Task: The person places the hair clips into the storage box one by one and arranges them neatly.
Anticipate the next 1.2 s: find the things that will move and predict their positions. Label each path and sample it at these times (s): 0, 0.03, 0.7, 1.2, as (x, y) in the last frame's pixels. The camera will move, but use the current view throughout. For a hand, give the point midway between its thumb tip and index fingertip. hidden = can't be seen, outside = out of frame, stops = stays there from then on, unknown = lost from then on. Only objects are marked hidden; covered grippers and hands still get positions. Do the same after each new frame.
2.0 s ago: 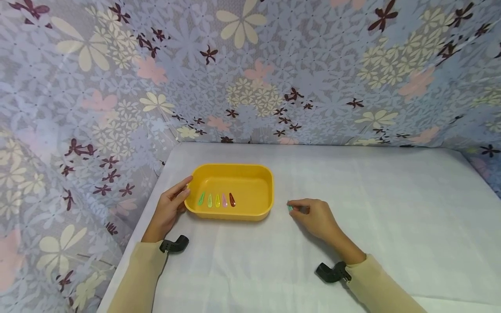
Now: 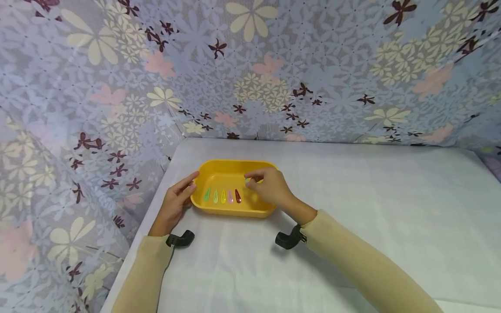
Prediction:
teal hair clip: (248, 181) (247, 181) (246, 188) (245, 194)
right hand: (252, 181) (251, 181) (250, 190) (250, 191)

